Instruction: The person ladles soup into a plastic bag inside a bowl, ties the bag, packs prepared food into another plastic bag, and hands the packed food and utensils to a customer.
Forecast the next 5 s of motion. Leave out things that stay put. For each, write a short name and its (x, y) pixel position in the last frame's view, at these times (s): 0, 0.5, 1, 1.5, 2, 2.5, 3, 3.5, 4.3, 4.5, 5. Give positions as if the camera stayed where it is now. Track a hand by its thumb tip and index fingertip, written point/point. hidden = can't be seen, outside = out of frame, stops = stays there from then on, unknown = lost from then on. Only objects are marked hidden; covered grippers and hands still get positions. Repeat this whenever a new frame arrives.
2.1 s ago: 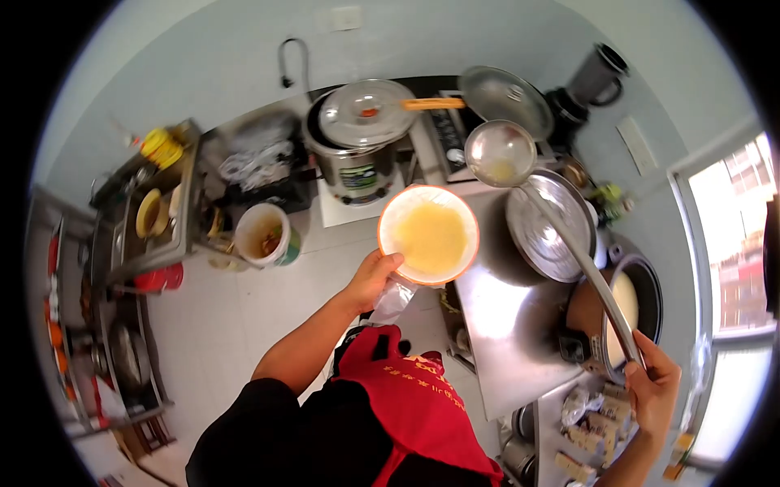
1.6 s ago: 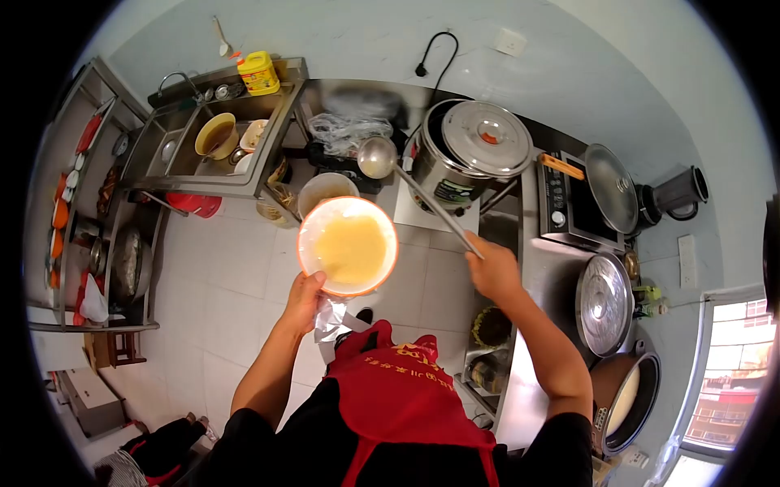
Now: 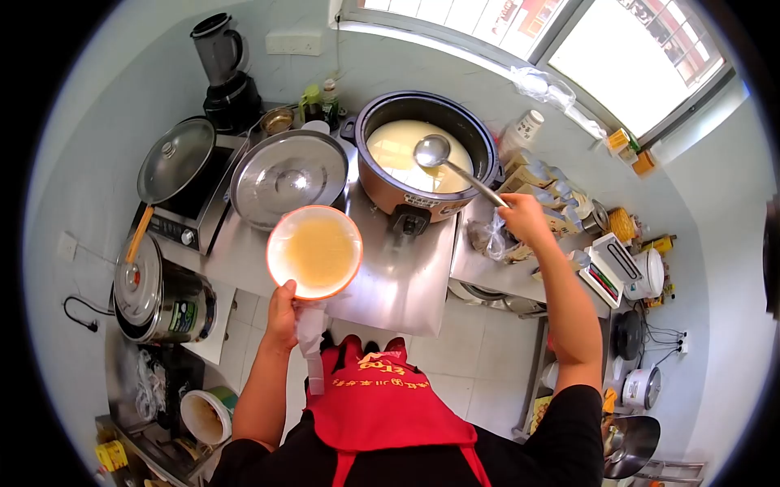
white bowl with orange rim: (314, 252) (336, 195) (344, 173) (344, 169) (368, 153) (385, 140) (392, 144) (393, 147) (385, 177) (386, 193) (396, 243)
long steel ladle: (463, 174) (462, 163) (465, 166) (419, 175) (461, 142) (465, 141) (478, 148) (482, 159) (448, 168) stops
clear plastic bag of soup: (317, 252) (337, 195) (346, 173) (345, 170) (370, 154) (385, 140) (392, 144) (393, 147) (385, 176) (386, 193) (396, 243)
small clear plastic bag: (312, 335) (312, 255) (313, 227) (313, 224) (341, 205) (362, 187) (368, 192) (368, 196) (354, 230) (355, 249) (364, 289)
left hand: (288, 282)/(308, 277) (311, 209)/(327, 210) (320, 184)/(334, 188) (320, 178)/(334, 182) (348, 160)/(362, 165) (368, 146)/(378, 154) (374, 150)/(385, 158) (374, 154)/(385, 163) (359, 184)/(372, 190) (361, 203)/(373, 210) (373, 251)/(382, 253)
right hand: (502, 211)/(499, 199) (502, 191)/(499, 183) (502, 192)/(501, 182) (463, 200)/(464, 196) (530, 172)/(527, 168) (544, 188)/(547, 179) (548, 229)/(558, 206) (561, 237)/(558, 223) (478, 203)/(478, 199) (474, 192)/(486, 184) (426, 257)/(415, 244)

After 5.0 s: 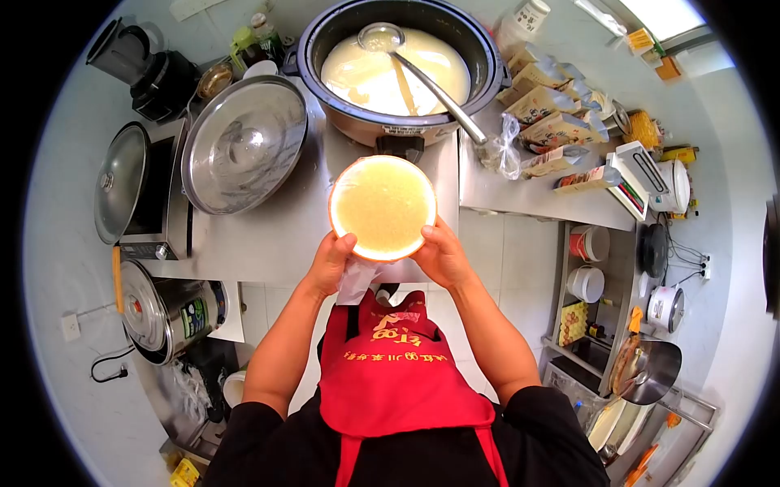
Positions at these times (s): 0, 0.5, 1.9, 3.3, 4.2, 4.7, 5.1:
white bowl with orange rim: (383, 208) (396, 229) stops
clear plastic bag of soup: (383, 208) (399, 225) (393, 230) (392, 235) (389, 242) stops
small clear plastic bag: (355, 280) (358, 282) (353, 278) (359, 289) (372, 264) (368, 223) (370, 219)
left hand: (353, 234)/(368, 220) (367, 243)/(375, 241) (358, 248)/(360, 252) (373, 251)/(374, 247) (366, 226)/(366, 209) (340, 188)/(344, 179) (384, 252)/(392, 237)
right hand: (428, 226)/(409, 200) (427, 244)/(418, 223) (420, 254)/(419, 258) (401, 263)/(401, 264) (396, 234)/(390, 231) (399, 232)/(395, 235) (399, 225)/(396, 222)

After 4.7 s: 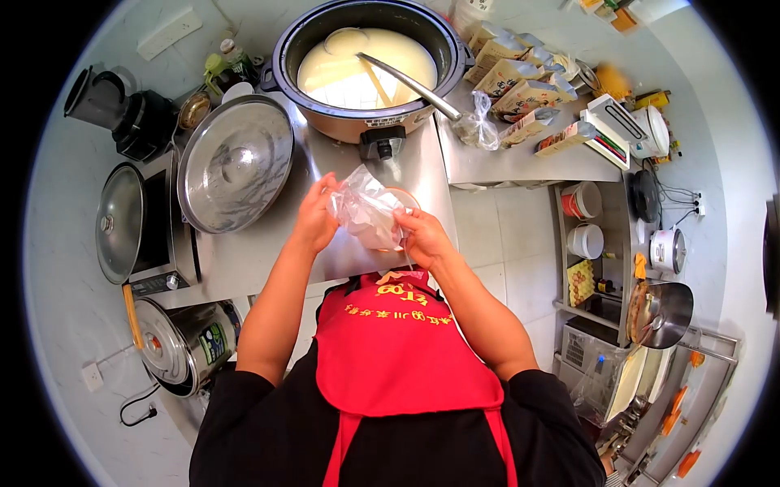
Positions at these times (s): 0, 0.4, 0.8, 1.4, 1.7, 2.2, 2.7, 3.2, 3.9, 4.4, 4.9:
clear plastic bag of soup: (391, 215) (391, 215) (391, 215) (391, 215) (391, 215) (391, 215) (391, 215) (365, 219) (335, 222) (364, 190) (396, 205)
small clear plastic bag: (368, 209) (369, 205) (386, 215) (388, 220) (383, 214) (371, 217) (369, 223) (320, 208) (396, 210) (392, 207) (400, 210)
left hand: (337, 182)/(338, 174) (387, 232)/(392, 218) (368, 202)/(372, 216) (374, 207)/(366, 228) (383, 226)/(369, 236) (320, 224)/(315, 218) (331, 214)/(328, 226) (285, 208)/(287, 220) (368, 212)/(369, 221) (375, 231)/(369, 227) (392, 220)/(402, 226)
right hand: (397, 212)/(395, 216) (397, 205)/(393, 204) (400, 206)/(403, 211) (386, 215)/(397, 221) (398, 215)/(411, 216) (414, 204)/(415, 197) (400, 210)/(405, 212) (406, 206)/(400, 208) (399, 207)/(394, 212) (405, 189)/(402, 189) (391, 233)/(391, 219)

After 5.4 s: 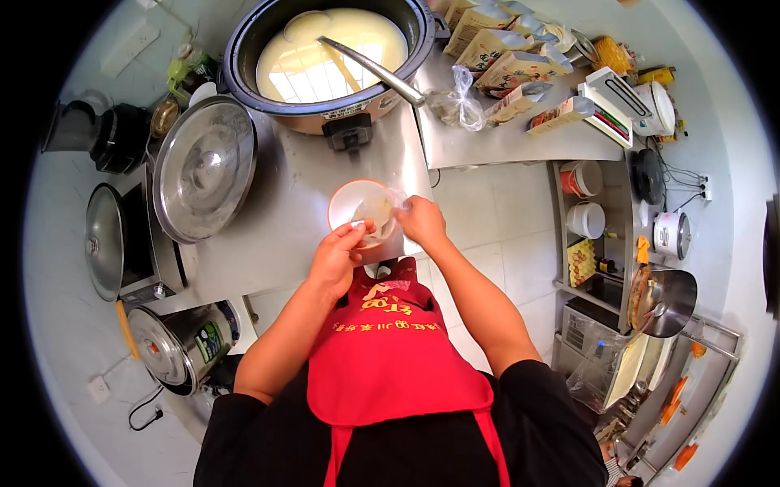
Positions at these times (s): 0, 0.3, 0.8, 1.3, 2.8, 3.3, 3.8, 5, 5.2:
clear plastic bag of soup: (374, 219) (377, 228) (466, 338) (499, 464) outside outside outside outside outside
small clear plastic bag: (377, 218) (373, 225) (455, 311) (493, 450) outside outside outside outside outside
left hand: (360, 227)/(369, 224) (381, 231)/(389, 228) (486, 353)/(486, 351) (513, 467)/(508, 464) outside outside outside outside outside
right hand: (408, 203)/(412, 200) (396, 230)/(390, 224) (479, 360)/(473, 359) (499, 486)/(499, 485) outside outside outside outside outside

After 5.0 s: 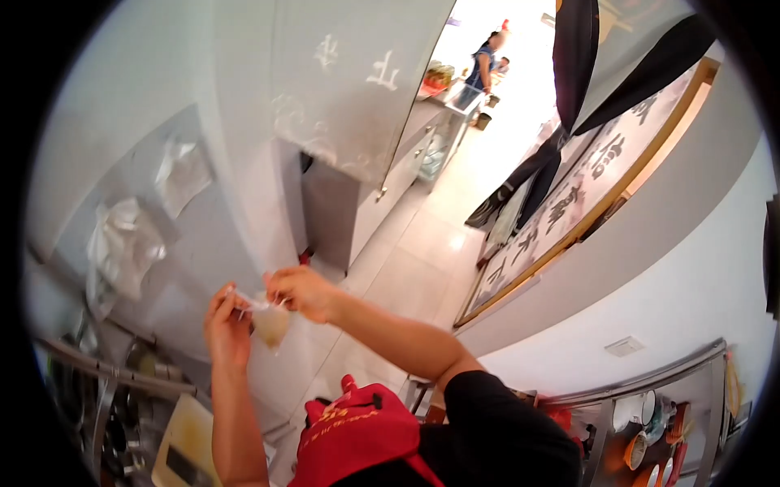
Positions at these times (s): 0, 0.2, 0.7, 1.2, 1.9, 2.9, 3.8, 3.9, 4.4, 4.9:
clear plastic bag of soup: (271, 323) (261, 307) (231, 267) (207, 230) (187, 183) stops
small clear plastic bag: (269, 319) (258, 302) (217, 253) (203, 224) (184, 176) stops
left hand: (230, 293)/(230, 284) (229, 272)/(227, 264) (195, 228)/(197, 231) (182, 181)/(180, 177) (166, 141)/(159, 144) (203, 325)/(201, 326) outside outside outside outside
right hand: (267, 283)/(270, 290) (234, 265)/(237, 274) (215, 248)/(208, 239) (186, 180)/(177, 185) (170, 140)/(171, 143) (227, 231)/(230, 234) outside outside (176, 377)/(182, 381) (125, 274)/(129, 276)

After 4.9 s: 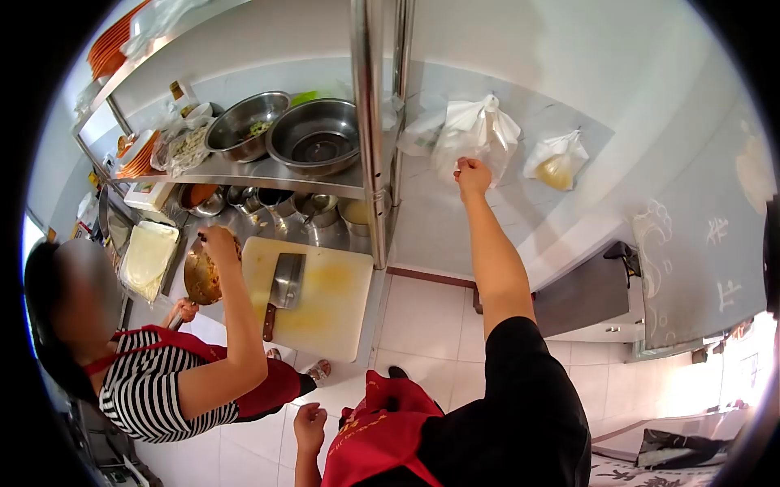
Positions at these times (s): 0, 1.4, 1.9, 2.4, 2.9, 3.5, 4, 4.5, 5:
larger clear plastic bag: (469, 152) (266, 385) (245, 410) (263, 399) (311, 386) (313, 338) (320, 337) (297, 336) (286, 324)
left hand: (323, 411)/(318, 406) (233, 393)/(235, 392) (223, 417)/(224, 415) (278, 417)/(268, 412) (281, 395)/(285, 399) (279, 361)/(264, 349) (293, 359)/(291, 358) (260, 361)/(263, 366) (253, 352)/(255, 344)
right hand: (460, 160)/(460, 165) (293, 383)/(298, 371) (267, 397)/(266, 395) (273, 400)/(289, 402) (326, 378)/(336, 375) (338, 292)/(336, 283) (334, 286)/(334, 292) (308, 285)/(312, 292) (303, 276)/(293, 283)

